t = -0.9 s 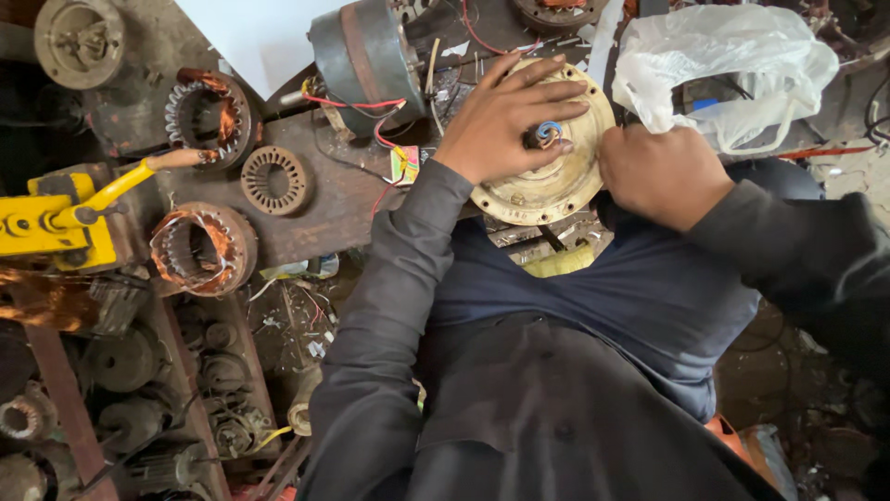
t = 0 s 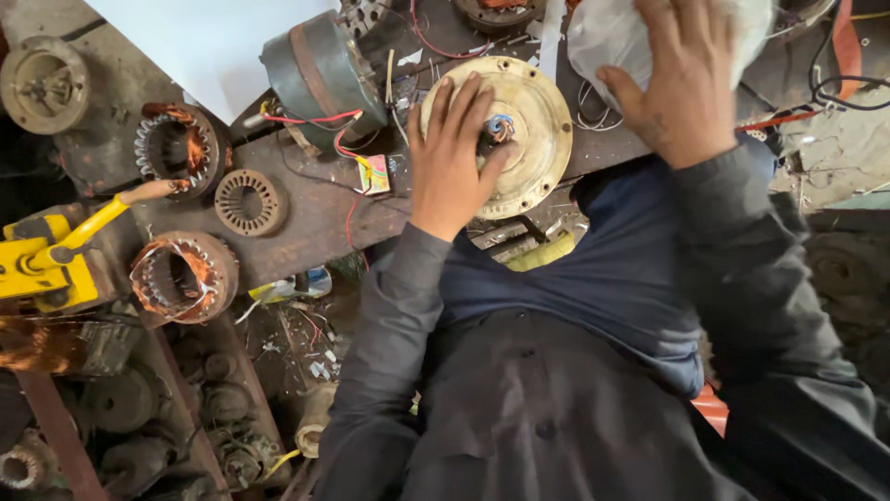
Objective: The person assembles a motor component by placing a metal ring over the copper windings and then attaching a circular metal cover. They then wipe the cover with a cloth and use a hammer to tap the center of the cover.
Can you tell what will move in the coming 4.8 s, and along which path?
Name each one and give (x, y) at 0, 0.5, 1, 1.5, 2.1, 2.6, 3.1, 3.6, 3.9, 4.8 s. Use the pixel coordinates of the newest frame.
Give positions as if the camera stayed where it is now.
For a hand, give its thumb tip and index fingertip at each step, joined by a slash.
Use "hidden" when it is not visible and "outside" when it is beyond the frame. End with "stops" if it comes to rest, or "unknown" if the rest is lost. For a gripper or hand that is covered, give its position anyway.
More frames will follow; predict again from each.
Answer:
white plastic bag: (654, 39) (633, 54) (648, 24) outside hidden hidden hidden hidden hidden hidden
red-headed hammer with metal shaft: hidden hidden (678, 49) (678, 49) (679, 12) (728, 40) (555, 189) (560, 171) (623, 175) (500, 203)
left hand: (515, 151)/(489, 92) (500, 137)/(495, 115) (498, 138)/(498, 116) (500, 137)/(499, 115) (480, 113)/(447, 74) (487, 121)/(445, 105) (479, 123)/(453, 91) (474, 120)/(451, 90) (475, 123)/(448, 94) (472, 116)/(448, 89)
right hand: (603, 80)/(641, 11) (673, 48)/(677, 41) outside (682, 10)/(694, 5) (664, 23)/outside (716, 67)/(736, 38) (572, 253)/(579, 194) (574, 245)/(584, 192) (614, 253)/(631, 189) (545, 274)/(531, 217)

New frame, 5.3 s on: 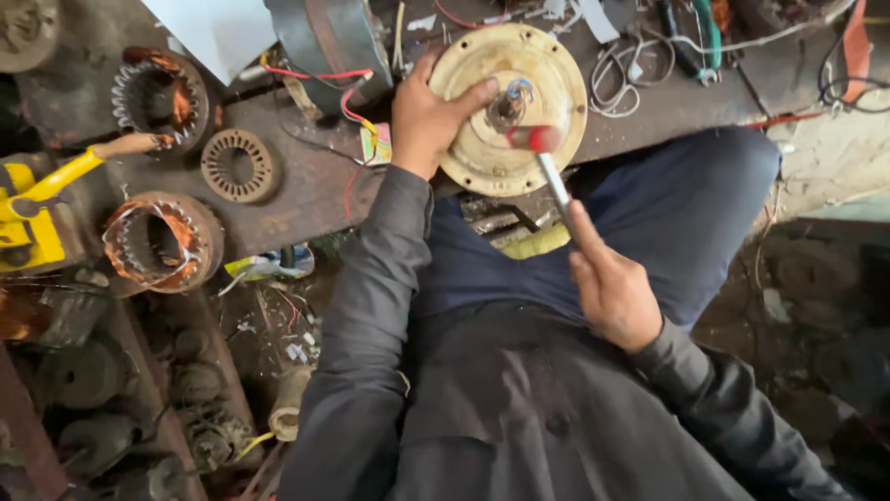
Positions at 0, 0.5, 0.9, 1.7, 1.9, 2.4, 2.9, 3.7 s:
red-headed hammer with metal shaft: (558, 188) (625, 103) (582, 124) (604, 50) (603, 44) (592, 35) stops
cream round motor cover with shaft: (506, 109) (506, 105) (504, 101) (524, 100) (522, 100) (523, 98) (518, 99) (525, 91)
left hand: (492, 81)/(467, 50) (496, 77)/(468, 46) (493, 77)/(464, 45) (552, 134)/(531, 36) (567, 127)/(541, 28) (559, 123)/(541, 30) (555, 121)/(532, 31) (543, 112)/(533, 44)
right hand: (581, 260)/(584, 203) (622, 209)/(641, 141) (596, 209)/(608, 147) (621, 104)/(614, 60) (620, 94)/(620, 58) (588, 103)/(597, 98) (548, 91)/(590, 77) (481, 81)/(513, 114)

